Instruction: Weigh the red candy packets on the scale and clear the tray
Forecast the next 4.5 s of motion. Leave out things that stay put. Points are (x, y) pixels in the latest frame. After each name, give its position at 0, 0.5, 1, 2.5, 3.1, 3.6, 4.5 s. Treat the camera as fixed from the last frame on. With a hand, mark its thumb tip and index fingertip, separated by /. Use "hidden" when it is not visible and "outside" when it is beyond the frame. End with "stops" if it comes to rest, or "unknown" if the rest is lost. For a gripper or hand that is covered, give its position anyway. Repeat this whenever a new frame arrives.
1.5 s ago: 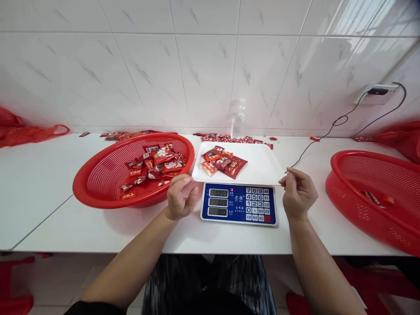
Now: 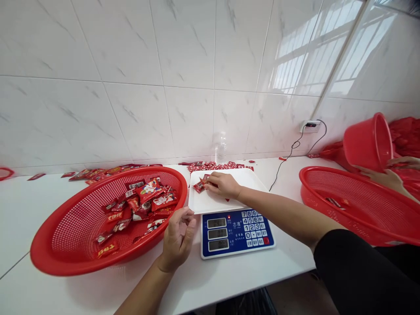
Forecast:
bunch of red candy packets: (209, 184) (221, 166) (218, 170) (208, 188) (234, 170) (304, 161) hidden
left hand: (192, 223)/(188, 209) (194, 223)/(195, 211) (206, 230)/(210, 227) stops
right hand: (205, 186)/(206, 186) (222, 157)/(222, 166) (216, 158)/(216, 168) (199, 191)/(204, 181) (227, 166)/(230, 164) (298, 155)/(304, 152) (304, 173)/(311, 170)

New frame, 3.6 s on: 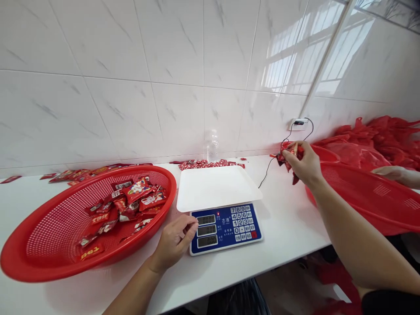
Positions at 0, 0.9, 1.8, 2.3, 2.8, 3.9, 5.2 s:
left hand: (195, 227)/(198, 227) (196, 227)/(199, 227) (166, 207)/(163, 193) (133, 225)/(125, 234) (142, 214)/(134, 200) (137, 203)/(139, 195) (232, 192)/(224, 179)
right hand: (283, 153)/(288, 149) (290, 170)/(297, 167) (233, 217)/(229, 214) (235, 216)/(232, 211) (235, 213)/(231, 208) (234, 212)/(229, 208) (233, 207)/(229, 203)

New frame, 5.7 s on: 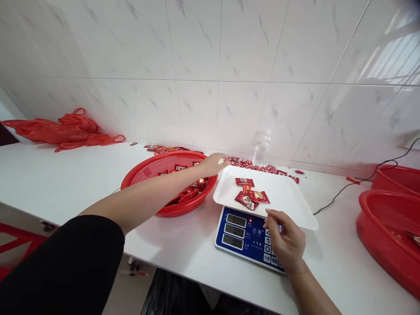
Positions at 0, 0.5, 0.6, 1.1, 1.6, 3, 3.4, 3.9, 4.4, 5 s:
red candy packet with black and white print: hidden hidden hidden hidden hidden (240, 161) (235, 155) (234, 165) (252, 223) (219, 187)
right hand: (269, 219)/(266, 213) (267, 217)/(263, 212) (267, 217)/(263, 212) (268, 217)/(264, 212) (267, 216)/(263, 212) (271, 212)/(266, 206) (272, 213)/(268, 206) (272, 213)/(267, 206) (261, 230)/(257, 218) (262, 216)/(257, 217)

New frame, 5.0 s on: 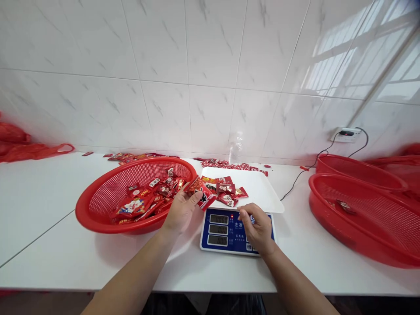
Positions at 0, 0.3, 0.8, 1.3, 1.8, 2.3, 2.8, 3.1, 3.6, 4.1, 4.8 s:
bunch of red and orange candy packets: (224, 190) (224, 190) (216, 186) (214, 188) (213, 188) (219, 186) (213, 187) (216, 186) (221, 187) (219, 184) (210, 183)
red candy packet with black and white print: (200, 192) (195, 202) (188, 204) (187, 202) (187, 203) (189, 203) stops
left hand: (204, 192)/(202, 182) (197, 201)/(201, 196) (190, 198)/(197, 198) (188, 195)/(194, 194) (189, 195)/(195, 199) (191, 195)/(197, 195) (191, 195)/(196, 195) (192, 196)/(197, 195) (194, 197)/(198, 198) stops
right hand: (242, 212)/(238, 214) (232, 205)/(228, 201) (222, 195)/(218, 187) (220, 189)/(210, 187) (212, 202)/(208, 189) (225, 201)/(222, 178) (204, 190)/(209, 177) (208, 185)/(211, 181) (215, 178)/(220, 176) (229, 192)/(223, 176) (204, 187)/(211, 176)

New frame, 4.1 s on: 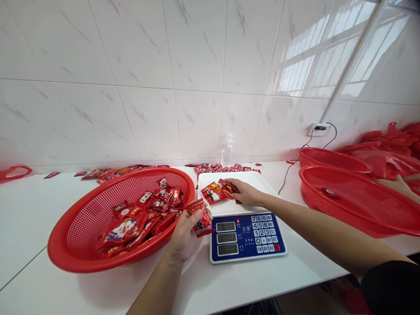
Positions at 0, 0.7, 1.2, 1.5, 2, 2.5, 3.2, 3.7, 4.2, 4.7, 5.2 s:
bunch of red and orange candy packets: (220, 191) (210, 191) (220, 178) (232, 196) (227, 198) (228, 175) (216, 192) (217, 193) (220, 184) (240, 171) (226, 173)
red candy packet with black and white print: (199, 217) (200, 217) (200, 218) (202, 217) (203, 217) (202, 218) (203, 219) (203, 220) (202, 220) (204, 220) (217, 228)
left hand: (202, 210)/(206, 210) (203, 211)/(207, 208) (204, 211)/(206, 208) (206, 211)/(208, 208) (208, 210)/(209, 209) (206, 210)/(207, 208) (206, 211)/(209, 210) (207, 212)/(210, 211) (207, 212)/(208, 209) (209, 213)/(211, 208) (227, 231)/(226, 204)
right hand: (232, 197)/(223, 181) (205, 196)/(209, 183) (217, 179)/(221, 173) (230, 197)/(230, 184) (224, 200)/(219, 188) (222, 172)/(224, 170) (213, 193)/(216, 184) (213, 194)/(215, 187) (215, 184)/(218, 180) (243, 159)/(243, 164) (231, 163)/(231, 168)

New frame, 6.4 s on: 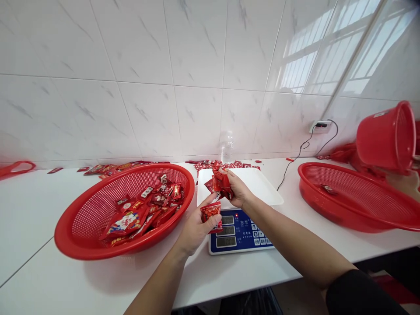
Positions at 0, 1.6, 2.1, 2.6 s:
bunch of red and orange candy packets: (220, 181) outside hidden hidden
red candy packet with black and white print: (211, 216) (207, 210) (207, 210) (221, 191)
left hand: (221, 215)/(217, 193) (214, 204)/(212, 196) (214, 204)/(212, 195) (227, 189)/(216, 172)
right hand: (220, 168)/(220, 174) outside (339, 168)/(345, 170) (252, 190)/(251, 179)

